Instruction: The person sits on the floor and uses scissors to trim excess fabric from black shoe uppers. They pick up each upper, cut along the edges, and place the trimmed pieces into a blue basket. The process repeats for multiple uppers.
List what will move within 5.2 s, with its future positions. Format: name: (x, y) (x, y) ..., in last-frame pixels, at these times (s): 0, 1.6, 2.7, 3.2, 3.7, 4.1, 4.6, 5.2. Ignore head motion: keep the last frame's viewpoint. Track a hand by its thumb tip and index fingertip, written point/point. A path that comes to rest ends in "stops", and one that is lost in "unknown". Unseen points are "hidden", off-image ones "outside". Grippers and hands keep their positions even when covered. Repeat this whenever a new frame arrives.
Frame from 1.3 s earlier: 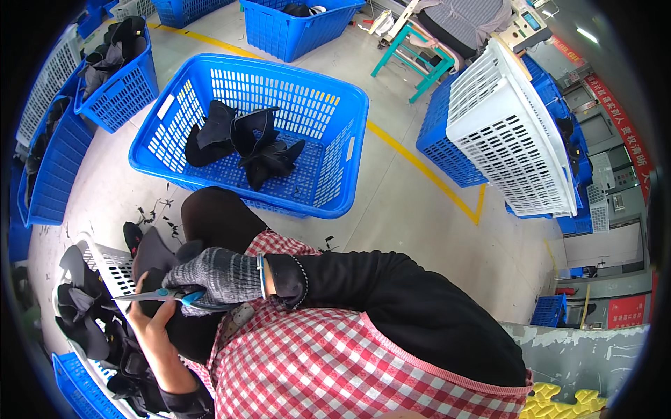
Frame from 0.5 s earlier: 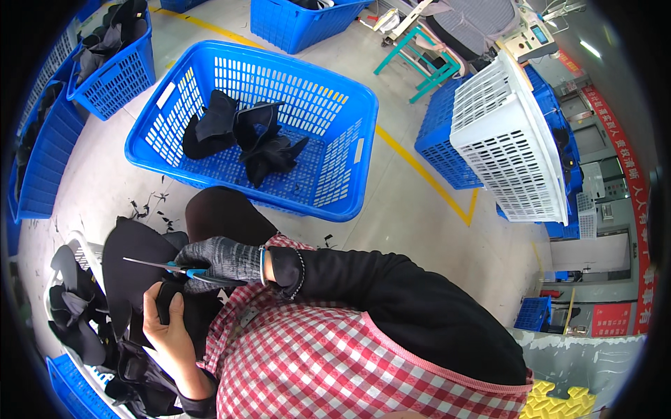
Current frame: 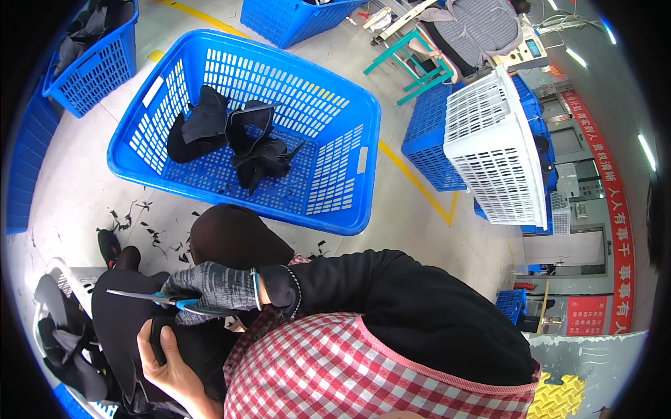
blue-handled scissors: (160, 299) (249, 313) (249, 318) (271, 322) (279, 308) (277, 299) (275, 300) (264, 292)
black shoe upper: (147, 330) (172, 282) (180, 268) (200, 258) (209, 256) stops
left hand: (161, 327)/(154, 321) (205, 336)/(193, 324) (216, 342)/(200, 331) (234, 355)/(216, 340) (250, 353)/(230, 337) (250, 355)/(233, 340) (239, 360)/(225, 359) (237, 359)/(225, 361)
right hand: (180, 323)/(166, 299) (256, 316)/(241, 319) (259, 327)/(246, 323) (288, 338)/(268, 326) (301, 323)/(275, 308) (299, 311)/(270, 298) (305, 315)/(268, 298) (296, 307)/(255, 285)

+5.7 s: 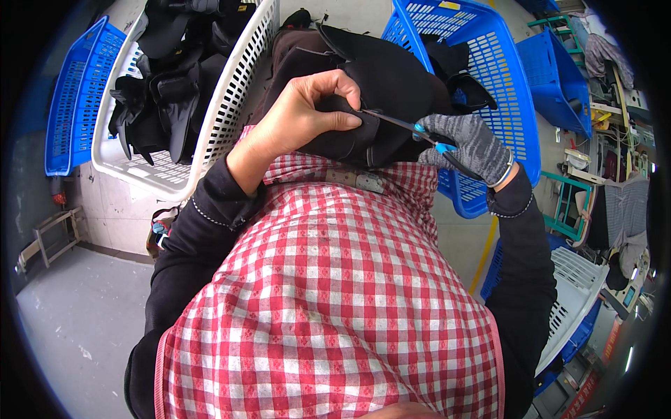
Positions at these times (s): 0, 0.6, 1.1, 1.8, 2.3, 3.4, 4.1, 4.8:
blue-handled scissors: (421, 132) (443, 102) (422, 103) (445, 71) (471, 137) (480, 57) (397, 106) (396, 104)
black shoe upper: (362, 100) (363, 99) (273, 87) (338, 29) (455, 71) stops
black shoe upper: hidden hidden hidden hidden outside outside (348, 46) (343, 50)
left hand: (358, 125)/(355, 107) (354, 114)/(358, 89) (230, 55)/(239, 54) (172, 80)/(180, 74) (215, 130)/(213, 125) outside (362, 49)/(370, 36) (365, 42)/(362, 36)
right hand: (423, 156)/(418, 124) (438, 109)/(420, 103) (412, 111)/(402, 104) (420, 75)/(423, 67) (473, 128)/(471, 125) (465, 54)/(464, 47) (368, 125)/(378, 93) (366, 123)/(371, 91)

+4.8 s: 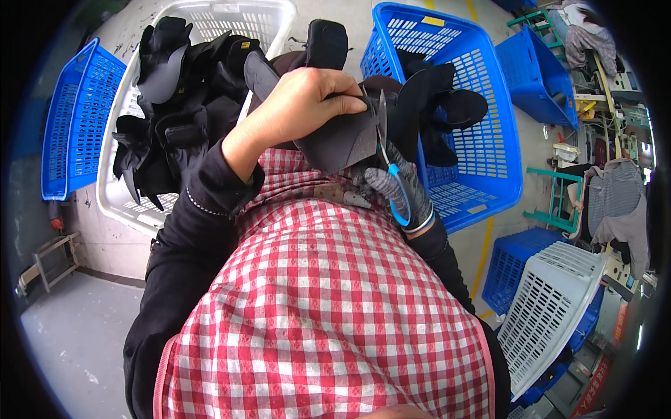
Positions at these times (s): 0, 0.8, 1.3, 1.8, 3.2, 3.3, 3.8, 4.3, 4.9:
blue-handled scissors: (387, 157) (386, 156) (383, 98) (341, 105) (361, 96) (360, 97) (359, 104) (360, 102) (381, 112)
black shoe upper: (341, 117) (346, 112) (331, 131) (313, 127) (340, 71) (339, 67) (322, 61) (322, 65) (321, 71)
left hand: (359, 107)/(356, 98) (365, 105)/(362, 93) (343, 104)/(344, 96) (279, 139)/(280, 110) (331, 59)/(331, 52) (330, 52)/(331, 45) (324, 45)/(326, 37) (326, 57)/(328, 47) (333, 76)/outside
right hand: (361, 177)/(364, 144) (367, 164)/(367, 141) (347, 125)/(370, 92) (320, 132)/(329, 102) (327, 109)/(336, 78) (324, 119)/(331, 89) (337, 125)/(341, 97) (342, 121)/(342, 94) (378, 126)/(365, 113)

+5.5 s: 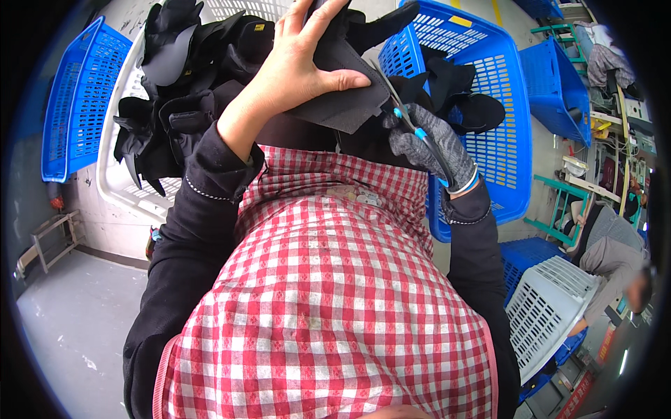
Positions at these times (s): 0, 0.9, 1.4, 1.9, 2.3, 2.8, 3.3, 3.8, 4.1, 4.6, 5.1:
blue-handled scissors: (405, 116) (408, 115) (404, 108) (400, 105) (400, 101) (398, 100) (397, 97) (393, 101) (413, 106) (309, 103) (398, 159)
black shoe upper: (344, 79) (341, 79) (338, 76) (338, 77) (340, 76) (338, 75) (337, 75) (337, 76) (352, 80) (306, 80) (331, 63)
left hand: (360, 88)/outside (365, 91)/outside (364, 89)/outside (371, 95)/outside stops
right hand: (397, 140)/(388, 116) (395, 132)/(387, 106) (389, 130)/(391, 108) (379, 130)/(389, 94) (381, 128)/(398, 90) (379, 129)/(393, 91) (379, 126)/(395, 86) (375, 126)/(388, 91) (386, 99)/(390, 80) (308, 129)/(320, 94) (409, 176)/(379, 149)

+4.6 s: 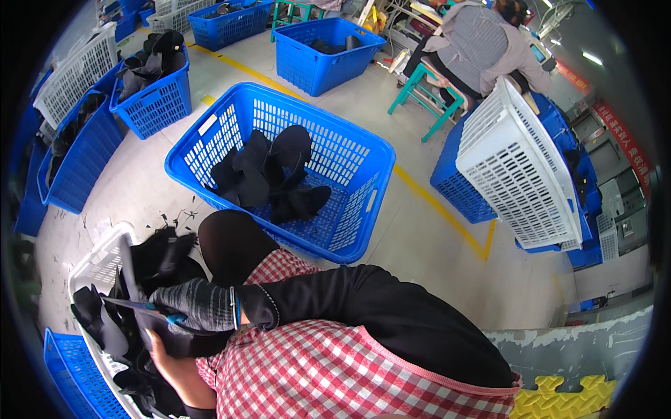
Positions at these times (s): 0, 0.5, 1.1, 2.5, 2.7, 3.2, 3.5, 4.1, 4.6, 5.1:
blue-handled scissors: (157, 309) (220, 282) (213, 273) (212, 270) (204, 273) (206, 272) (202, 271) (208, 278) (202, 225) (234, 260)
black shoe upper: (163, 288) (156, 271) (155, 259) (153, 260) (152, 260) (151, 260) (149, 260) (147, 258) (126, 241) (184, 278)
left hand: (147, 335)/(154, 317) (140, 275)/(128, 272) (131, 257)/(121, 258) (135, 259)/(122, 258) (135, 259)/(121, 257) (133, 258)/(123, 258) (132, 258)/(124, 260) (126, 258)/(121, 258) (148, 278)/(137, 258) (179, 283)/(171, 266)
right hand: (170, 319)/(156, 301) (229, 285)/(213, 286) (215, 274)/(209, 279) (213, 263)/(212, 277) (207, 276)/(208, 283) (214, 280)/(210, 281) (210, 271)/(204, 280) (221, 293)/(205, 275) (212, 219)/(196, 238) (227, 290)/(205, 271)

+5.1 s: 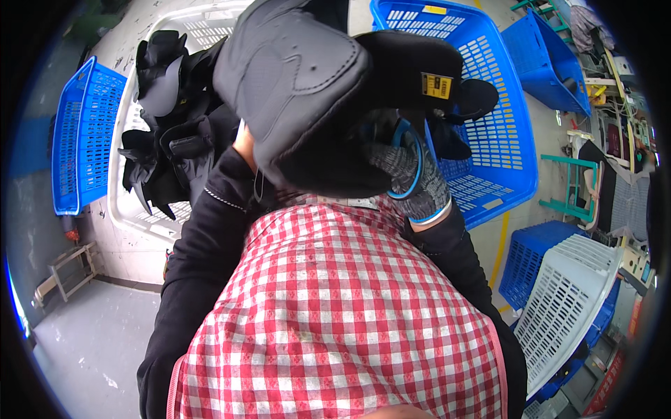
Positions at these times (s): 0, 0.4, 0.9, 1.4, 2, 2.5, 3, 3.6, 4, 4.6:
blue-handled scissors: (404, 141) (451, 100) (397, 130) (429, 143) (437, 124) (430, 121) (419, 122) (408, 129) (455, 93) (403, 142)
black shoe upper: (320, 100) (393, 123) (354, 107) (352, 111) (352, 112) (348, 110) (345, 110) (344, 112) (339, 99) (340, 103)
left hand: (302, 98)/(309, 76) (368, 84)/(362, 56) (364, 138)/(365, 123) (367, 126)/(367, 120) (368, 127)/(366, 122) (364, 125)/(362, 122) (362, 129)/(359, 126) (360, 125)/(357, 123) (330, 136)/(353, 105) (334, 162)/(352, 128)
right hand: (361, 156)/(361, 119) (406, 128)/(429, 92) (358, 159)/(362, 136) (437, 161)/(432, 135) (456, 129)/(436, 109) (453, 124)/(432, 106) (443, 124)/(422, 105) (424, 128)/(410, 112) (440, 121)/(435, 102) (373, 144)/(384, 130)

